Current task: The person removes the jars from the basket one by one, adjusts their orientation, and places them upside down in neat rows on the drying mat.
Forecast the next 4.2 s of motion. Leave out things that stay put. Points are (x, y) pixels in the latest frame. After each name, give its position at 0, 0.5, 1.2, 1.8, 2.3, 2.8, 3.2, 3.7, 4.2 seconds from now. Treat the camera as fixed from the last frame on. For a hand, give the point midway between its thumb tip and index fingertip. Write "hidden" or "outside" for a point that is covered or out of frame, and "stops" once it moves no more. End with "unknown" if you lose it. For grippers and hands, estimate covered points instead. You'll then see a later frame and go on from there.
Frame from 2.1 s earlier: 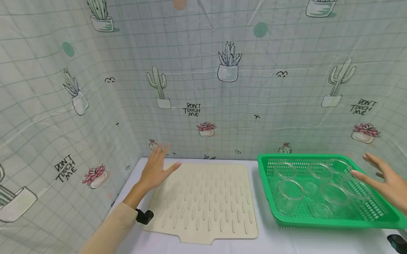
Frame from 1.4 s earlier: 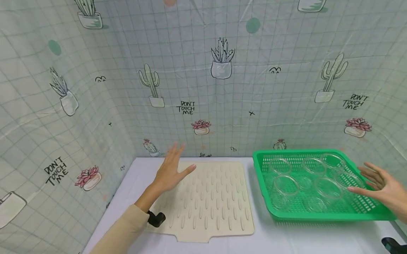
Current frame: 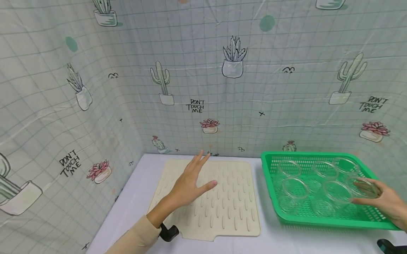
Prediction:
clear plastic jar: (354, 194) (363, 189) (376, 181) (362, 172) (342, 167) (315, 165) (293, 162) (273, 161) (259, 158)

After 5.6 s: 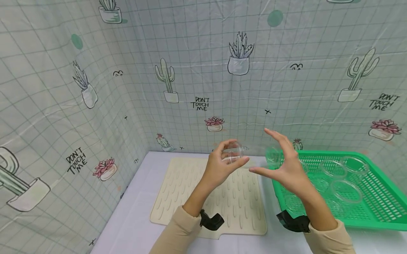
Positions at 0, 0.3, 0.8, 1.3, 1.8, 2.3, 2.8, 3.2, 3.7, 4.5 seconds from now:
clear plastic jar: (253, 155) (251, 153) (252, 153) (252, 154) (251, 154) (246, 155) (234, 154) (222, 155) (207, 156) (192, 158)
left hand: (242, 149) (239, 147) (236, 146) (236, 147) (234, 147) (216, 147) (195, 157) (183, 171) (180, 182) (181, 192)
right hand: (259, 149) (272, 141) (268, 150) (264, 152) (263, 151) (260, 149) (245, 147) (233, 147) (219, 147) (196, 147)

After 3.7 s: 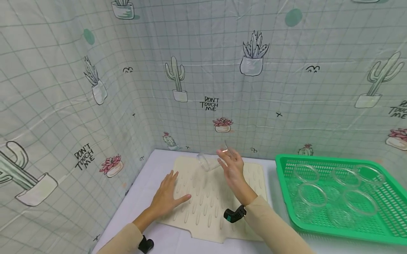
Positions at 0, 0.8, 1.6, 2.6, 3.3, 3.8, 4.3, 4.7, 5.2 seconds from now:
clear plastic jar: (214, 157) (199, 159) (191, 157) (189, 160) stops
left hand: (186, 182) (186, 192) stops
right hand: (227, 149) (203, 148) (192, 150) (193, 142) (210, 131) (241, 133) (267, 141) (279, 147) (307, 160)

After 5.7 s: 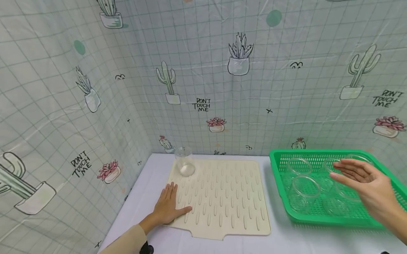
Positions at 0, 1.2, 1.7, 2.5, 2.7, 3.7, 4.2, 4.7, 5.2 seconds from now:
clear plastic jar: (343, 197) (343, 197) (345, 197) (348, 195) (353, 192) (363, 175) (340, 173) (316, 170) (296, 166)
right hand: (337, 167) (355, 180) (345, 186) (346, 185) (352, 183) (359, 164) (335, 164) (311, 166) (288, 165)

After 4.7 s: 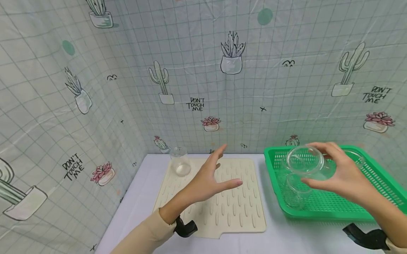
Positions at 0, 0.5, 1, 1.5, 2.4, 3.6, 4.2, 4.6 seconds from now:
clear plastic jar: (308, 167) (287, 163) (271, 162) (263, 163) (255, 154) (257, 152) (249, 149) (239, 146)
left hand: (233, 161) (258, 157) (265, 157) (264, 160) (248, 151) (243, 148) (232, 145) (218, 152)
right hand: (304, 163) (281, 162) (264, 162) (258, 162) (276, 144) (267, 148) (261, 143) (251, 140)

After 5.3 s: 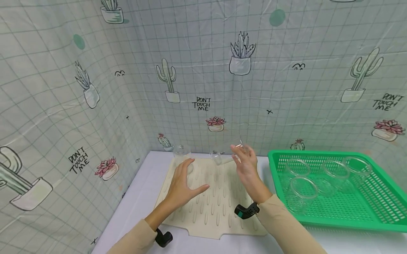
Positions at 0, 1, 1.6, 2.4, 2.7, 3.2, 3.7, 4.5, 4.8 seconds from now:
clear plastic jar: (228, 152) (210, 161) (207, 160) stops
left hand: (202, 170) (188, 187) (189, 192) unknown
right hand: (240, 145) (213, 150) (208, 152) (209, 149) (214, 143) (231, 139) (265, 143) (305, 165) (312, 173)

